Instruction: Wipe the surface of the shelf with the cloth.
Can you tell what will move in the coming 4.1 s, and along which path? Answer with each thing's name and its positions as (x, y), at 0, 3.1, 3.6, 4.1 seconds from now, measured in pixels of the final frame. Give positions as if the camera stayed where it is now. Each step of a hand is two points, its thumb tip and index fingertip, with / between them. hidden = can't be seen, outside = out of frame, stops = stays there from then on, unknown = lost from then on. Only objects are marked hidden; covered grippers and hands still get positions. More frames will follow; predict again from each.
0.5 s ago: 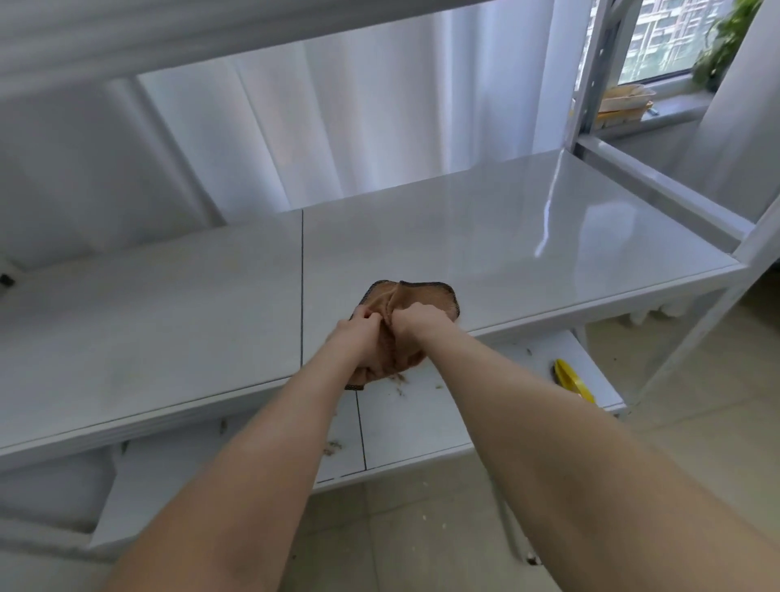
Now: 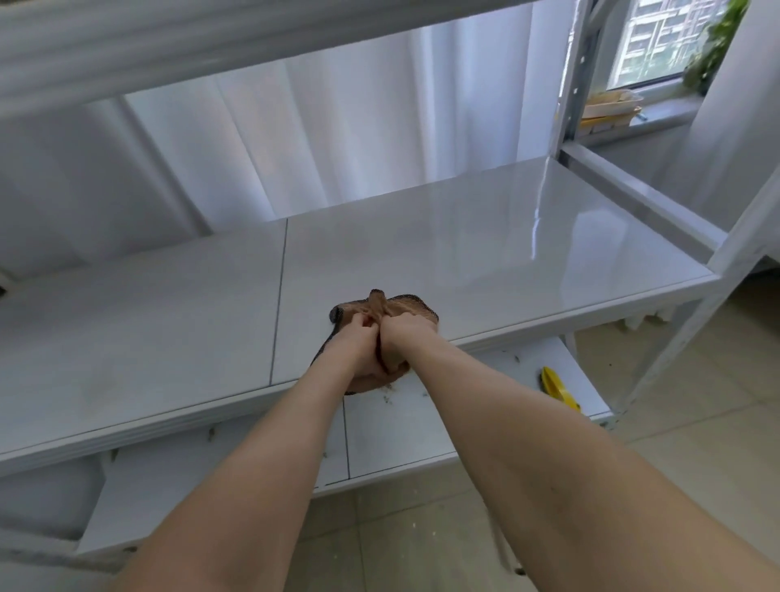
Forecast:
brown cloth with dark trim: (379, 327) (560, 268) (591, 272) (542, 324)
left hand: (394, 373)/(390, 324) (561, 285)/(556, 258) (579, 292)/(586, 291) (529, 322)/(527, 306)

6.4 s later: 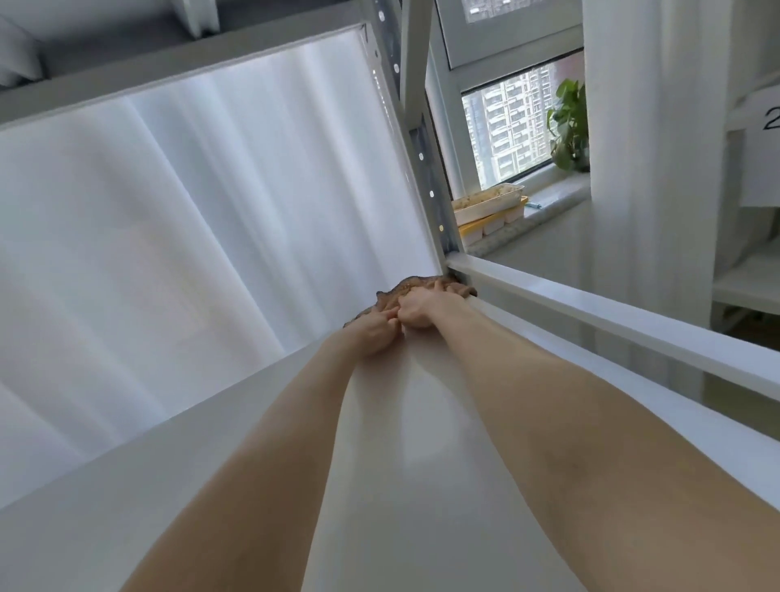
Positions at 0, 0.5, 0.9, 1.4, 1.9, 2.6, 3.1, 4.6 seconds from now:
brown cloth with dark trim: (406, 297) (383, 370) (504, 444) outside outside hidden outside hidden
left hand: (397, 321)/(406, 306) (346, 399)/(369, 404) (523, 535)/(516, 510) outside unknown
right hand: (396, 312)/(403, 301) (376, 393)/(362, 403) (509, 503)/(474, 473) outside unknown

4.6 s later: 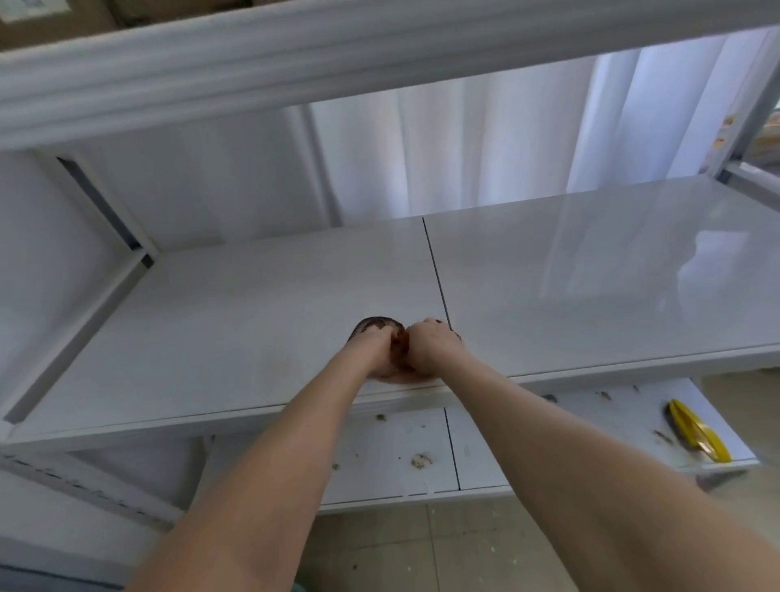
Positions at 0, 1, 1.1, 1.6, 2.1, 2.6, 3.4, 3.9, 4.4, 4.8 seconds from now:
brown cloth with dark trim: (401, 348) (437, 262) (425, 262) (352, 280) (389, 299) (384, 307) (263, 348) (382, 357) (264, 378) (265, 389)
left hand: (405, 367)/(395, 345) (452, 287)/(452, 264) (432, 279)/(433, 259) (370, 290)/(370, 270) (393, 314)/(396, 289) (407, 325)/(405, 307) (270, 365)/(268, 331) (388, 376)/(404, 356) (302, 387)/(308, 356) unknown
right hand: (408, 348)/(410, 339) (452, 267)/(450, 254) (448, 269)/(443, 258) (428, 277)/(419, 266) (430, 282)/(418, 272) (447, 292)/(437, 280) (369, 333)/(361, 323) (391, 322)/(383, 312) (384, 326)/(374, 319) (405, 332)/(395, 327)

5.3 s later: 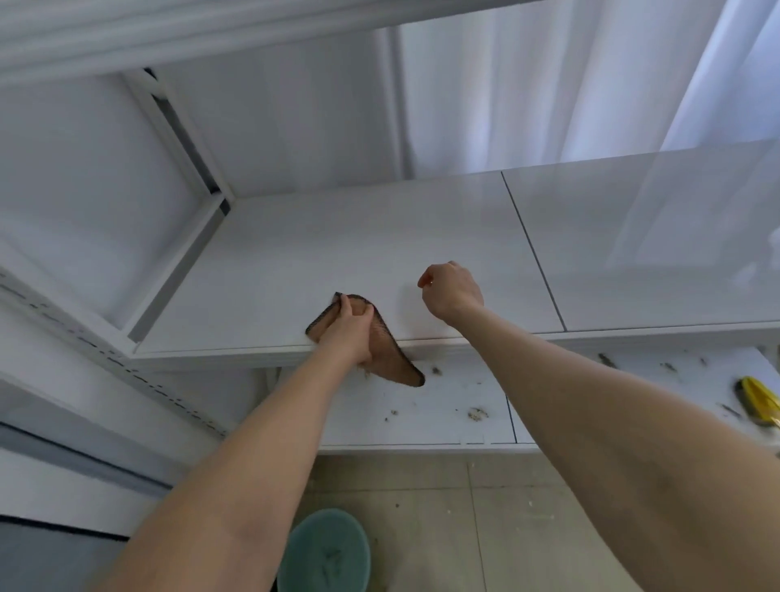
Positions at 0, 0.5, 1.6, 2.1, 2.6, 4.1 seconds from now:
brown cloth with dark trim: (363, 338) (383, 331) (364, 331) (459, 324) (498, 321) (472, 211)
left hand: (364, 352)/(371, 300) (387, 352)/(391, 293) (366, 356)/(367, 288) (464, 351)/(469, 292) (502, 351)/(516, 286) (450, 225)/(433, 209)
right hand: (438, 283)/(422, 279) (456, 282)/(443, 278) (457, 276)/(444, 272) (507, 282)/(494, 277) (551, 283)/(541, 280) (530, 210)/(510, 200)

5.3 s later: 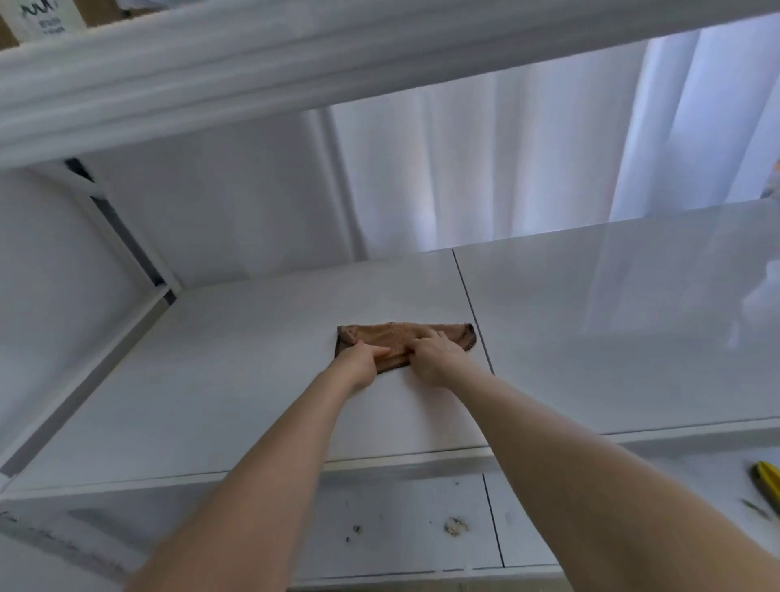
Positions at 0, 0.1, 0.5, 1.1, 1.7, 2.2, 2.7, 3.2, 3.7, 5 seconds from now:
brown cloth with dark trim: (400, 342) (404, 327) (413, 271) (370, 270) (359, 367) (407, 347) (286, 359) (381, 405) (260, 397) (292, 446)
left hand: (360, 363)/(389, 341) (374, 343)/(395, 324) (392, 285)/(402, 273) (350, 282)/(356, 277) (340, 378)/(357, 381) (384, 370)/(398, 358) (263, 375)/(276, 367) (351, 432)/(380, 417) (234, 422)/(251, 402) (267, 487)/(288, 434)
right hand: (415, 355)/(407, 348) (417, 340)/(409, 331) (421, 278)/(419, 270) (373, 280)/(370, 271) (375, 371)/(368, 365) (414, 357)/(424, 340) (290, 378)/(290, 370) (405, 399)/(411, 395) (263, 411)/(277, 394) (294, 478)/(314, 434)

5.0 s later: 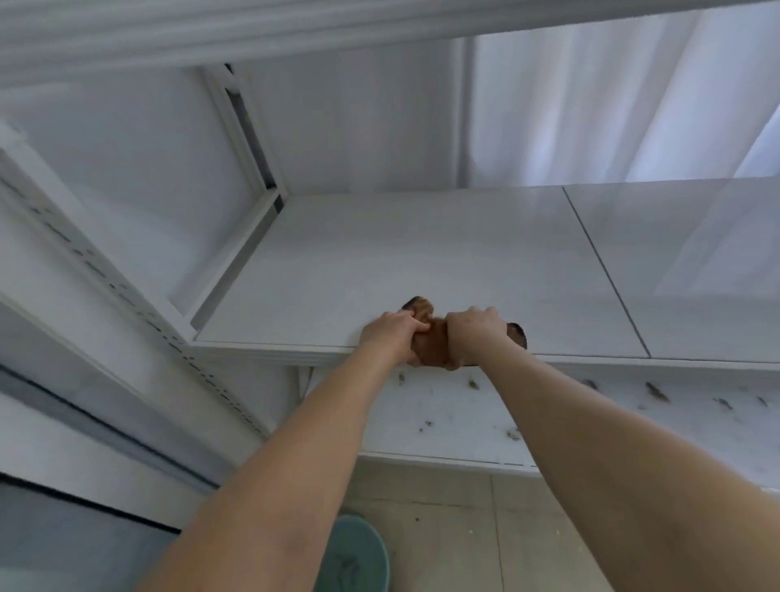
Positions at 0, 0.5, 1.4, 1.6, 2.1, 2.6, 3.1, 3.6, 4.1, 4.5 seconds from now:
brown cloth with dark trim: (439, 337) (283, 332) (347, 335) (424, 336) (573, 344) (388, 298) (401, 287) (497, 292) (361, 263) (286, 265)
left hand: (420, 364)/(431, 328) (270, 346)/(279, 325) (338, 350)/(346, 324) (413, 353)/(419, 327) (568, 365)/(578, 320) (380, 314)/(366, 283) (393, 305)/(384, 277) (512, 311)/(494, 290) (364, 278)/(340, 253) (283, 273)/(256, 267)
right hand: (445, 360)/(455, 330) (282, 354)/(292, 320) (347, 356)/(356, 329) (431, 351)/(436, 329) (593, 357)/(594, 339) (398, 320)/(395, 302) (405, 301)/(406, 289) (514, 275)/(518, 285) (402, 259)/(402, 262) (363, 247)/(356, 240)

